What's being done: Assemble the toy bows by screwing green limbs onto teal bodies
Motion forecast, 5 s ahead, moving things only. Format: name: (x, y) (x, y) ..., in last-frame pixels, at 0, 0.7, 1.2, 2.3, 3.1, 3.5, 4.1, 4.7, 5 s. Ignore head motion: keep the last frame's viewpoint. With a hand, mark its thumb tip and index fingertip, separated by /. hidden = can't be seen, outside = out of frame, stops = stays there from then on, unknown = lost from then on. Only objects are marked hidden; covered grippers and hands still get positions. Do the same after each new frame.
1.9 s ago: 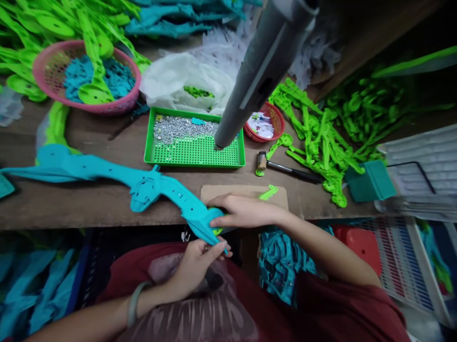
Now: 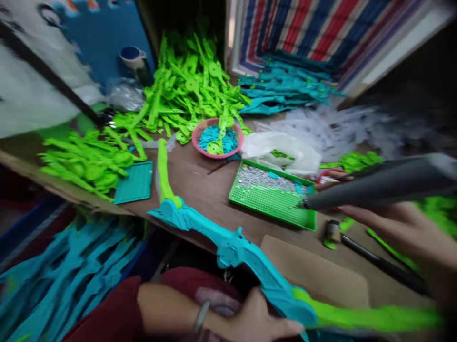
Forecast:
teal toy bow with green limbs: (232, 249) (247, 243) (247, 250) stops
gray electric screwdriver: (378, 185) (422, 193) outside (376, 227) (375, 218) (294, 126) (315, 132) (308, 134) (312, 142)
left hand: (307, 330)/(304, 304) (294, 273)/(296, 278) (271, 186)/(263, 175) (257, 180)/(256, 187) (271, 189)/(280, 175) (287, 153)/(283, 146) (282, 151)/(283, 141) (282, 151)/(286, 142) (286, 158)/(290, 148)
right hand: (341, 211)/(329, 201) (348, 177)/(358, 169) (358, 204)/(346, 208) (348, 211)/(372, 198) (337, 200)/(347, 189) (272, 193)/(267, 192) (249, 189)/(248, 187) (255, 190)/(258, 191) (256, 185)/(260, 189)

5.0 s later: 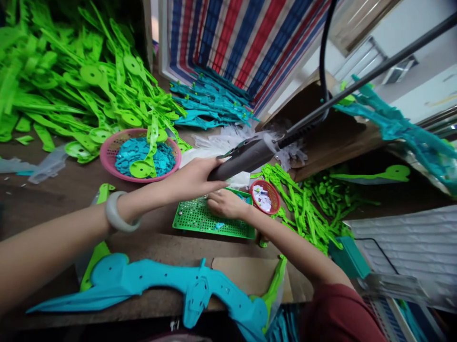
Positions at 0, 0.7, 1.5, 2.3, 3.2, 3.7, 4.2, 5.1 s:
teal toy bow with green limbs: (197, 292) (197, 292) (197, 292) (202, 297) (191, 281) (190, 282) (192, 287) (188, 287)
gray electric screwdriver: (244, 159) (250, 164) (305, 190) (258, 199) (286, 249) (314, 300) (307, 265) (260, 199)
left hand: (226, 183)/(229, 172) (237, 191)/(233, 180) (226, 240)/(232, 224) (249, 328)/(256, 308) (238, 317)/(249, 303) (239, 320)/(244, 316) (242, 316)/(248, 310) (253, 339)/(250, 335)
right hand: (202, 208)/(205, 210) (203, 226)/(212, 231) (273, 197)/(274, 180) (231, 206)/(235, 195) unknown

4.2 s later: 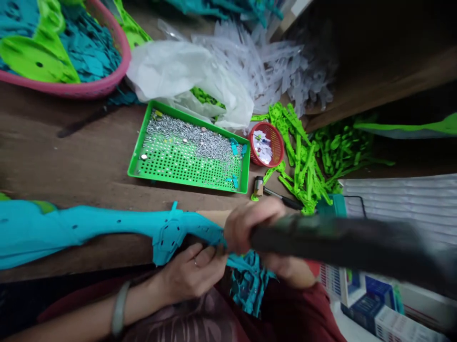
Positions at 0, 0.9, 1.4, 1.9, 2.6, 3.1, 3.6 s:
teal toy bow with green limbs: (169, 235) (167, 233) (161, 234) (159, 233) (164, 235) (170, 231) (178, 248)
gray electric screwdriver: (336, 245) (266, 136) (404, 291) (346, 293) (285, 148) outside hidden
left hand: (222, 263)/(228, 255) (231, 276)/(228, 272) (228, 276)/(231, 270) (230, 277)/(227, 274) (231, 274)/(231, 267) (248, 262)/(246, 241) (217, 200)/(223, 185)
right hand: (248, 247)/(237, 213) (211, 146)/(217, 130) (325, 272)/(312, 225) (272, 278)/(276, 251) (235, 156)/(236, 142) outside unknown

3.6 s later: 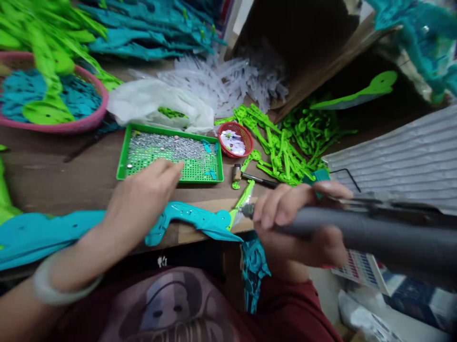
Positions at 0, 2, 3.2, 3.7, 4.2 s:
gray electric screwdriver: hidden (301, 253) (223, 125) (233, 124) (307, 250)
left hand: (184, 184)/(189, 172) (211, 234)/(214, 235) (213, 239)/(219, 228) (212, 232)/(221, 222) (212, 231)/(223, 219)

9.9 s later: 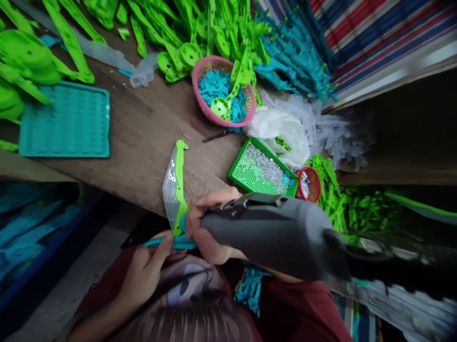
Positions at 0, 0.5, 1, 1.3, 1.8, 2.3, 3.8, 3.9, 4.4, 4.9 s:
teal toy bow with green limbs: (182, 237) (222, 240) (248, 242) (250, 241) (192, 223) (184, 234) (235, 226) (238, 229) (247, 235) (266, 244)
gray electric screwdriver: hidden (350, 170) (317, 165) (313, 164) hidden hidden outside stops

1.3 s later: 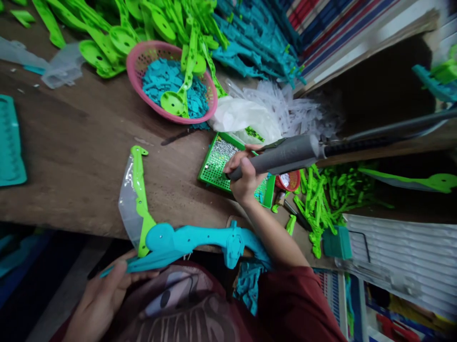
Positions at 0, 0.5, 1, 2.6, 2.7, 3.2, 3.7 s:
teal toy bow with green limbs: (232, 244) (156, 242) (147, 257) (214, 231) (217, 235) (222, 242) (237, 253)
gray electric screwdriver: (275, 158) hidden hidden outside stops
left hand: (122, 255)/(147, 252) (128, 258)/(145, 275) (133, 267)/(149, 277) unknown
right hand: (247, 157)/(251, 148) outside/(106, 308) outside/(98, 310) (282, 262)/(280, 239) (275, 261)/(275, 240) (288, 280)/(283, 268) (302, 299)/(290, 286)

